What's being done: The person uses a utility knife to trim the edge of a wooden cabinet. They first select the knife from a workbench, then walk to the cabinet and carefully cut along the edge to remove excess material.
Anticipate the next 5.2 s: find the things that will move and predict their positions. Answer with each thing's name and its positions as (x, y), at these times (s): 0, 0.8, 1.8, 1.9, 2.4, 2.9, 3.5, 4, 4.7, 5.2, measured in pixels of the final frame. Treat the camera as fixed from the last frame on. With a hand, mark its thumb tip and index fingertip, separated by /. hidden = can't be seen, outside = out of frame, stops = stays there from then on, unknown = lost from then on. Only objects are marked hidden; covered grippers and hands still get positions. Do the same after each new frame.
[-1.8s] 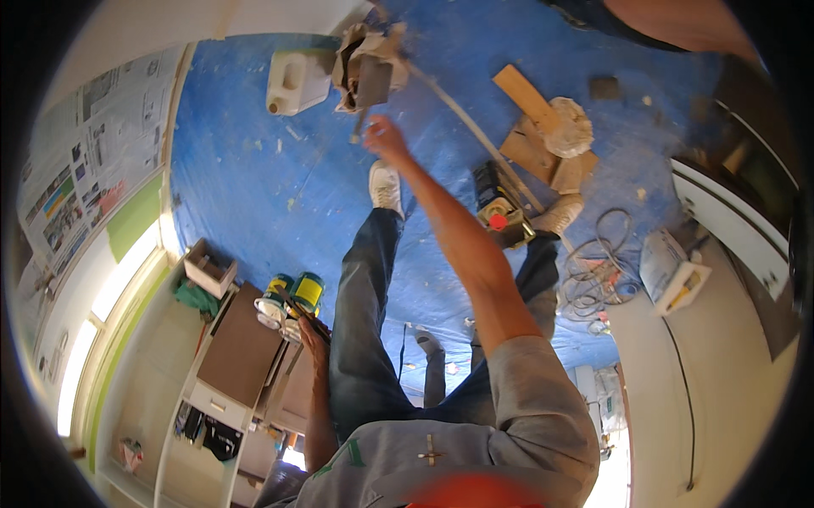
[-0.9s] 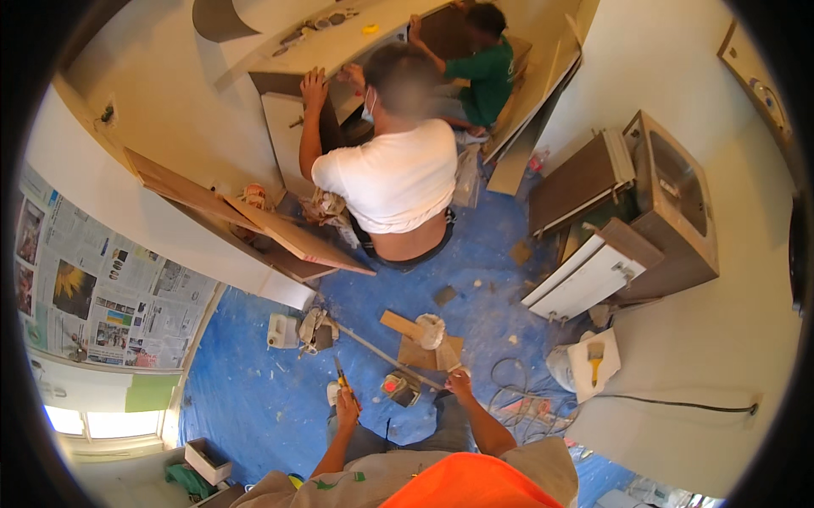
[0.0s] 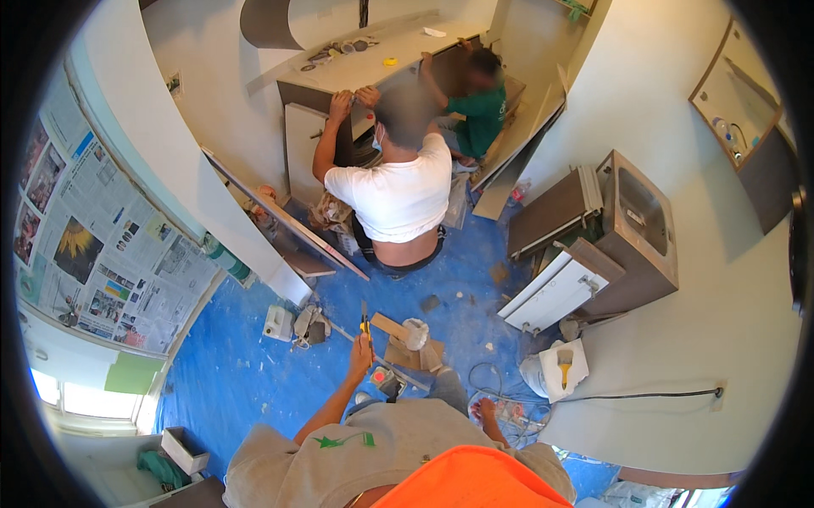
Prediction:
yellow utility knife: (365, 328) (461, 325) (537, 302) (538, 301) (548, 306) (542, 297) (537, 335) (529, 379) (537, 354) (534, 352)
left hand: (364, 334)/(371, 342) (461, 329)/(465, 338) (535, 309)/(531, 322) (536, 309)/(531, 321) (546, 308)/(543, 322) (541, 297)/(545, 312) (529, 312)/(527, 320) (530, 319)/(528, 328) (523, 314)/(521, 324) (515, 308)/(514, 318)
right hand: (477, 398)/(479, 396) (513, 346)/(511, 349) (525, 371)/(525, 372) (525, 373)/(523, 375) (526, 353)/(523, 348) (543, 309)/(534, 303) (545, 324)/(538, 326) (525, 381)/(523, 385) (534, 354)/(530, 360) (529, 357)/(527, 361)

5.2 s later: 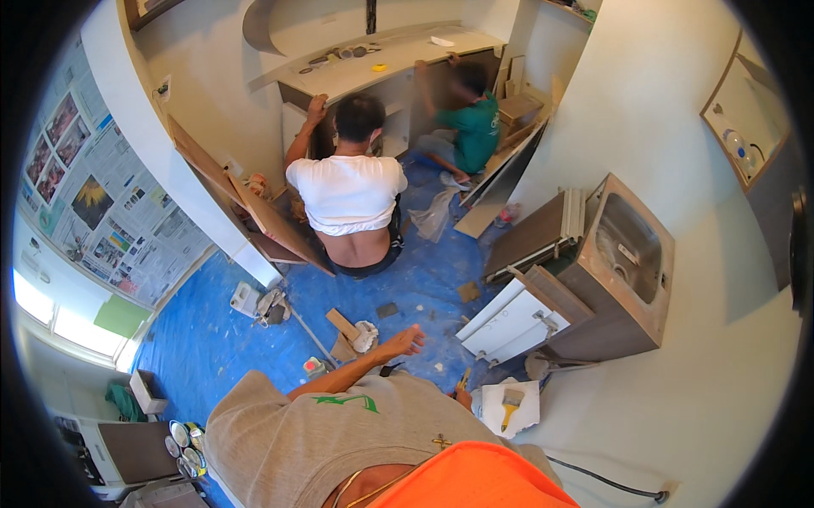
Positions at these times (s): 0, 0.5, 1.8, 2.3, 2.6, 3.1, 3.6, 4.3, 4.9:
yellow utility knife: (463, 382) (465, 388) (461, 386) (466, 387) (469, 391) (469, 372) (458, 392) (459, 416) (487, 373)
left hand: (415, 326)/(422, 338) (421, 326)/(424, 339) (374, 329)/(377, 340) (320, 378)/(319, 379) (313, 398)/(316, 402) (317, 395)/(321, 399) (353, 329)/(357, 330) (366, 393)/(365, 395) (413, 374)/(411, 378)
right hand: (455, 386)/(453, 390) (454, 392)/(451, 395) (453, 387)/(451, 393) (459, 389)/(458, 393) (459, 394)/(458, 403) (462, 373)/(462, 376) (448, 394)/(449, 397) (448, 418)/(448, 422) (484, 371)/(483, 373)

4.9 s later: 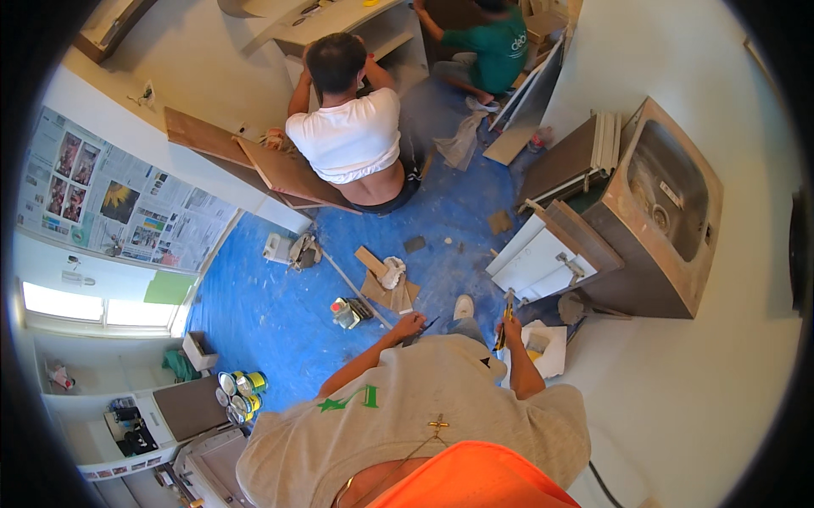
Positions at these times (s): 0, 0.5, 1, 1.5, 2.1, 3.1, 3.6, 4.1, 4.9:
yellow utility knife: (506, 317) (508, 301) (506, 295) (506, 297) (504, 291) stops
left hand: (424, 317)/(423, 320) (422, 307)/(424, 310) (419, 311)/(422, 314) (421, 310)/(423, 314) (420, 310)/(422, 313) (424, 308)/(425, 310) (428, 305)/(430, 308) stops
right hand: (502, 315)/(502, 317) (502, 299)/(503, 301) (500, 295)/(501, 298) (500, 297)/(500, 300) (498, 290)/(498, 293) stops

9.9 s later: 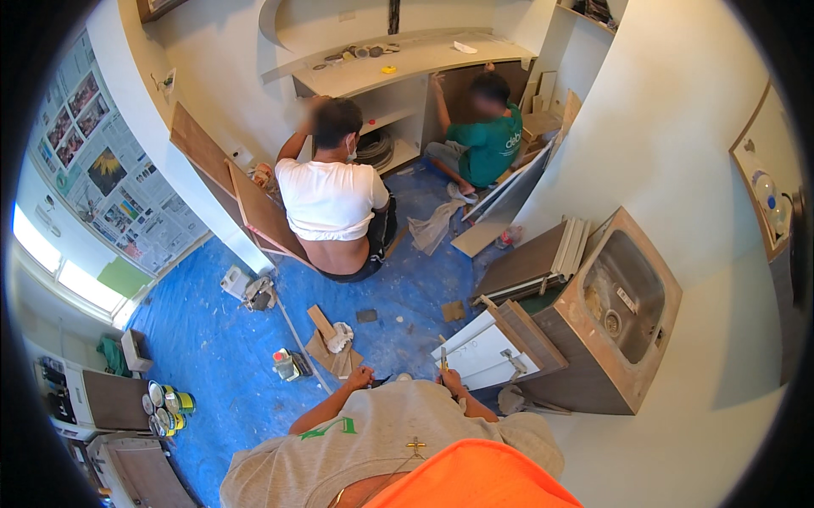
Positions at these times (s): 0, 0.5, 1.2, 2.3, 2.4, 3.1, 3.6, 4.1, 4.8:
yellow utility knife: (443, 364) (444, 365) (446, 367) (319, 381) (316, 383) (264, 425) (263, 423) (258, 424) (245, 411)
rectangular metal can with red cap: (289, 363) (289, 363) (289, 363) (289, 363) (289, 363) (289, 363) (288, 362) (289, 360) (244, 327)
left hand: (374, 368)/(373, 372) (373, 368)/(373, 372) (375, 372)/(375, 380) (328, 382)/(332, 383) (322, 382)/(325, 383) (271, 426)/(274, 428) (267, 423)/(270, 425) (263, 424)/(265, 425) (250, 406)/(254, 407)
right hand: (438, 370)/(436, 374) (439, 369)/(438, 374) (442, 376)/(444, 384) (313, 376)/(314, 379) (310, 375)/(311, 378) (287, 365)/(304, 353) (282, 361)/(298, 347) (288, 358)/(300, 346) (243, 322)/(255, 320)

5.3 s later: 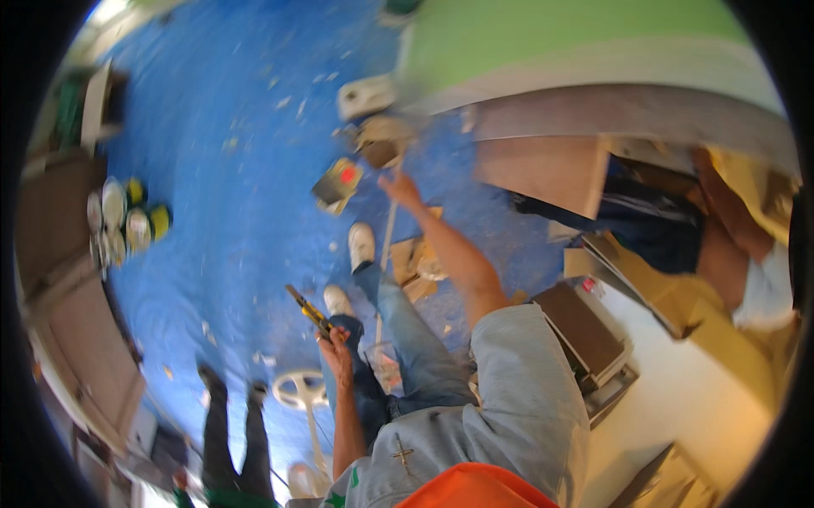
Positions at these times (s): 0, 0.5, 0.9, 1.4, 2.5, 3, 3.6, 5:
yellow utility knife: (312, 314) (336, 304) (379, 353) (437, 387) (440, 424) (462, 416) (454, 405) (510, 429)
left hand: (332, 330)/(331, 327) (340, 328)/(339, 325) (372, 374)/(368, 369) (396, 400)/(392, 383) (437, 406)/(435, 396) (434, 386)/(430, 380) (440, 380)/(434, 373) (498, 435)/(495, 424)
right hand: (378, 180)/(394, 170) (426, 348)/(428, 336) (392, 372)/(386, 357) (431, 386)/(427, 382) (437, 422)/(429, 425) (456, 415)/(449, 418) (447, 402)/(440, 405) (504, 437)/(499, 425)

